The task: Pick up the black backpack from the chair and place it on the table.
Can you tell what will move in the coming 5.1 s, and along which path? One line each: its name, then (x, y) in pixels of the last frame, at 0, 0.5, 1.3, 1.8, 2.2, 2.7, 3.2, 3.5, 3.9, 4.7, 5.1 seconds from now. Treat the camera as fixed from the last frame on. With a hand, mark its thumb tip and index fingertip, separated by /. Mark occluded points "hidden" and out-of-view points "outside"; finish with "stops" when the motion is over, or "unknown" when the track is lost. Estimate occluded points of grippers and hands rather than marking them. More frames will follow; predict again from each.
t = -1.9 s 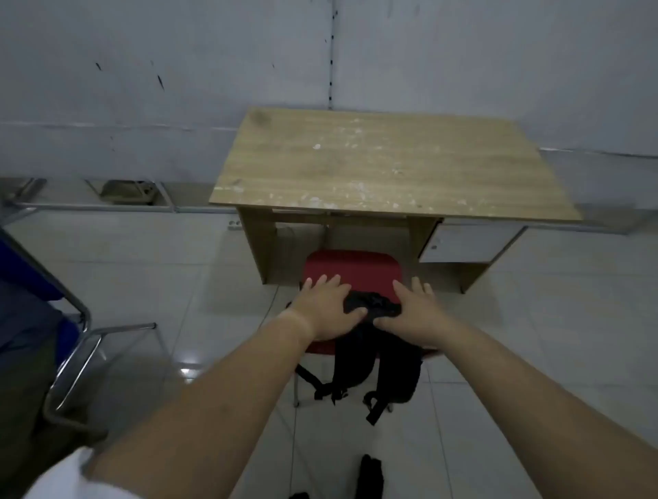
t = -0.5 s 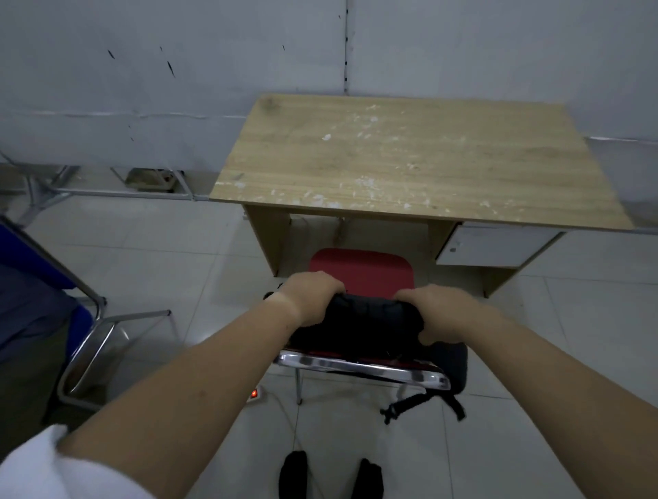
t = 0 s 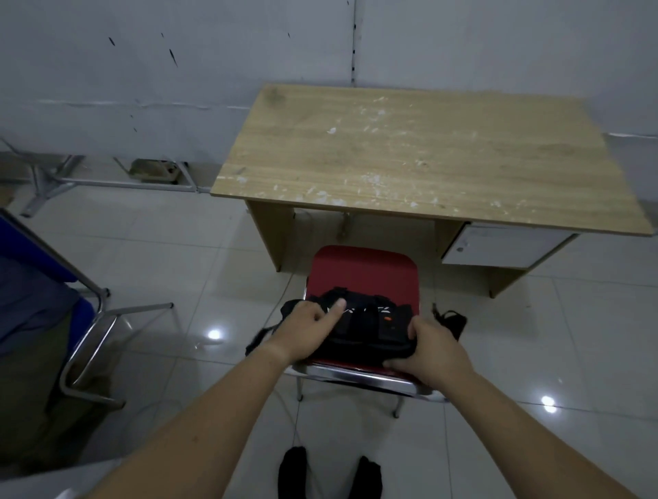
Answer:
black backpack: (362, 325) (355, 325) (369, 333) (365, 329) (340, 256) (204, 143) (213, 59) (255, 28) (276, 21) (297, 78) (297, 88)
left hand: (348, 306)/(315, 331) (305, 326)/(306, 323) (346, 305)/(301, 294) (324, 298)/(324, 281) (285, 216)/(292, 176) (142, 88)/(133, 23) (159, 1)/outside outside outside (277, 80)/(273, 56) (291, 75)/(286, 50)
right hand: (383, 366)/(413, 344) (397, 333)/(410, 348) (391, 317)/(408, 338) (404, 311)/(402, 310) (389, 218)/(385, 217) (260, 94)/(251, 82) (264, 22)/(254, 14) outside outside (321, 74)/(340, 59) (314, 76)/(327, 50)

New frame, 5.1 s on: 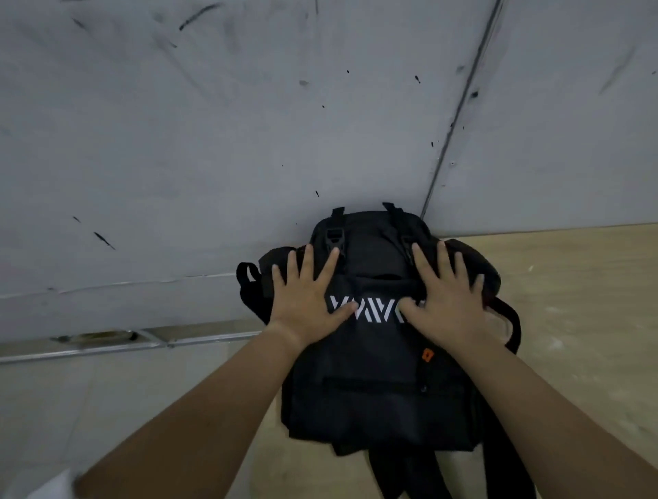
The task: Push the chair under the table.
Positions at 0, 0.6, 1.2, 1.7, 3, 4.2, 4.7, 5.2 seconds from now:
black backpack: (375, 327) (374, 361) (372, 330) (371, 347) (374, 329) (374, 326) (385, 333) (385, 333)
left hand: (357, 301)/(335, 246) (345, 353)/(320, 296) (352, 353)/(301, 294) (362, 322)/(337, 272) (373, 328)/(353, 275) outside unknown
right hand: (405, 298)/(419, 242) (432, 334)/(456, 288) (407, 307)/(457, 289) (377, 320)/(403, 266) (385, 325)/(409, 263) outside unknown

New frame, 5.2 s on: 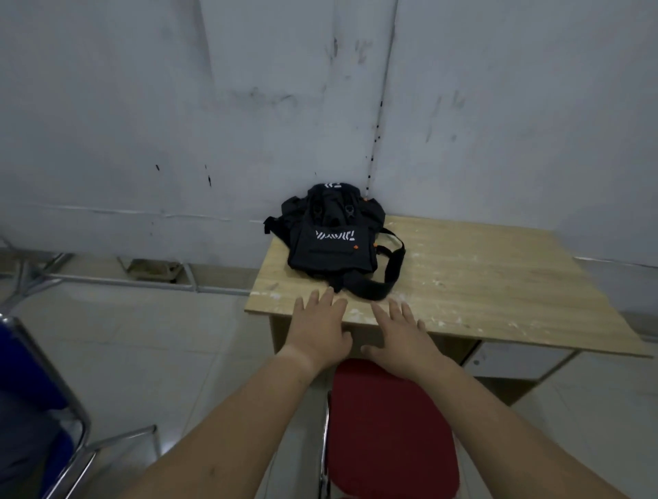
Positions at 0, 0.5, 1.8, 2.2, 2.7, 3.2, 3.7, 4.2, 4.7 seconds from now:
red chair with chrome frame: (391, 437) (391, 437) (444, 480) (433, 459) (425, 402) (402, 353) (396, 329) (399, 322) (403, 327)
left hand: (348, 330)/(344, 295) (335, 365)/(334, 324) outside outside (374, 446)/(386, 436) (359, 377)/(370, 376) (361, 333)/(367, 333) (365, 321)/(372, 321) (374, 322)/(373, 313)
right hand: (361, 343)/(374, 297) (360, 378)/(379, 322) outside outside (476, 463)/(444, 441) (445, 387)/(421, 372) (433, 343)/(413, 331) (432, 330)/(417, 323) (433, 334)/(433, 327)

